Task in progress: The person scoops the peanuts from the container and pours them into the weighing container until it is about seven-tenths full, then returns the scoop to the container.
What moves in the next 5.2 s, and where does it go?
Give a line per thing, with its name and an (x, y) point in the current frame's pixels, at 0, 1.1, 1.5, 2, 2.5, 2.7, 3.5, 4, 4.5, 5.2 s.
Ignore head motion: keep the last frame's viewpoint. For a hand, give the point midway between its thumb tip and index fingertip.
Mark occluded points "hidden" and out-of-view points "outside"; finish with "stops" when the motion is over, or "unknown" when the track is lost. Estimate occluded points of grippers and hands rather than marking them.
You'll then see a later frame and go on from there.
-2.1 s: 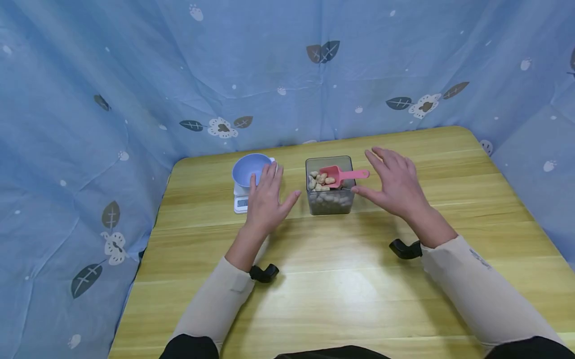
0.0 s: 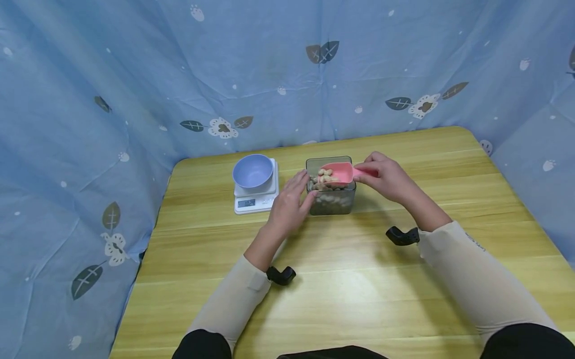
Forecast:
pink plastic scoop: (341, 174) (314, 158) (281, 161) (269, 165) (308, 158) (331, 162) (332, 177) (329, 178) (331, 180) (333, 175)
left hand: (310, 182) (237, 175) (236, 176) (237, 177) (237, 177) (237, 177) (307, 178) (311, 180) stops
right hand: (351, 174) (322, 161) (285, 163) (276, 159) (315, 158) (337, 163) (341, 175) (336, 174) (337, 182) (342, 173)

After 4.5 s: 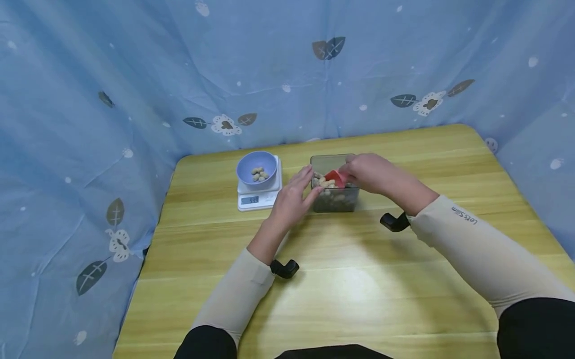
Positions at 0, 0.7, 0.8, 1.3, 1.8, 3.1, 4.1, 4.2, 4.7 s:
pink plastic scoop: (336, 178) (338, 173) (340, 172) (346, 170) (346, 169) (271, 163) (338, 158) (340, 164) (340, 174)
left hand: (315, 179) (316, 178) (316, 178) (313, 177) (253, 169) (242, 173) (243, 172) (246, 170) (299, 170)
right hand: (342, 180) (347, 171) (350, 170) (357, 168) (357, 168) (276, 164) (347, 159) (349, 164) (347, 172)

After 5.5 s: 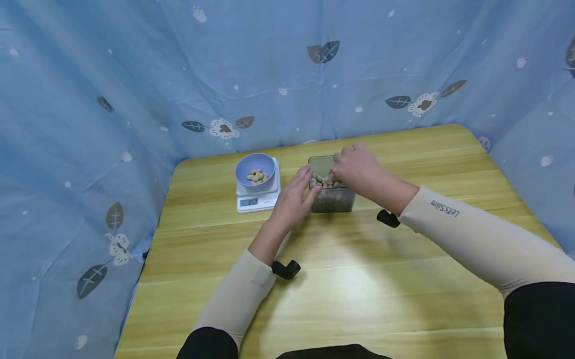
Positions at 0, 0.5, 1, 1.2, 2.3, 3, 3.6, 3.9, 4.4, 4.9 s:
pink plastic scoop: (337, 178) (338, 180) (335, 177) (335, 176) (338, 162) (320, 158) (284, 157) (274, 162) (274, 158) (315, 153)
right hand: (340, 176) (349, 175) (339, 177) (343, 177) (349, 161) (331, 157) (290, 156) (278, 163) (279, 156) (325, 152)

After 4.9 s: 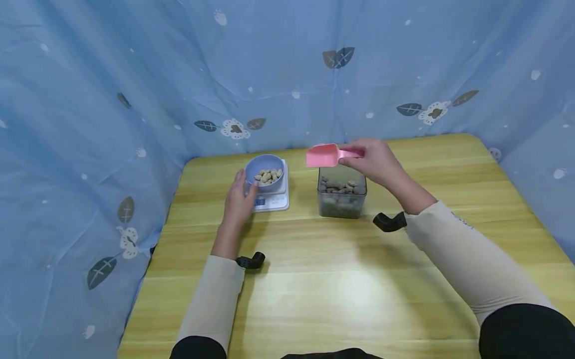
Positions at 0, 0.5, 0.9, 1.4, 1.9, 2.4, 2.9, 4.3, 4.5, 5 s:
pink plastic scoop: (327, 156) (352, 173) (346, 181) (350, 177) (345, 185) (344, 182) (347, 178) (353, 177) (353, 177) (353, 172)
left hand: (247, 175) (249, 173) (297, 175) (324, 181) (323, 182) (324, 182) (324, 181) (263, 173) (252, 176) (249, 179)
right hand: (336, 156) (363, 172) (354, 180) (357, 175) (350, 186) (346, 183) (356, 175) (363, 176) (363, 175) (364, 170)

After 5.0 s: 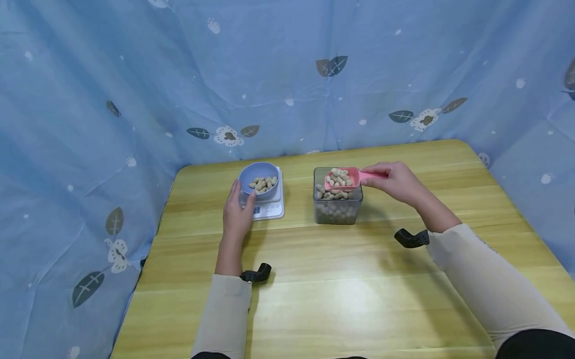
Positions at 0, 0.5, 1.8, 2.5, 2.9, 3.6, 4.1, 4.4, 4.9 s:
pink plastic scoop: (348, 178) (306, 162) (290, 161) (343, 172) (344, 178) (331, 188) (335, 186) (340, 184) (345, 183)
left hand: (243, 186) (244, 185) (244, 184) (271, 180) (313, 185) (319, 187) stops
right hand: (359, 176) (313, 159) (295, 161) (353, 173) (354, 178) (337, 189) (341, 184) (350, 181) (355, 180)

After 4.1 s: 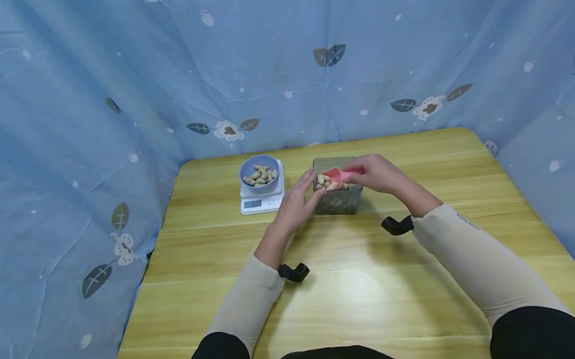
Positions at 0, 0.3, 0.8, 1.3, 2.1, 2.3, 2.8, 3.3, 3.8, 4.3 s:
pink plastic scoop: (334, 178) (340, 177) (345, 175) (345, 170) (321, 154) (308, 153) (283, 158) (271, 163) (275, 156) (322, 152)
right hand: (341, 177) (349, 173) (354, 172) (357, 168) (331, 152) (317, 151) (290, 156) (276, 162) (280, 155) (332, 152)

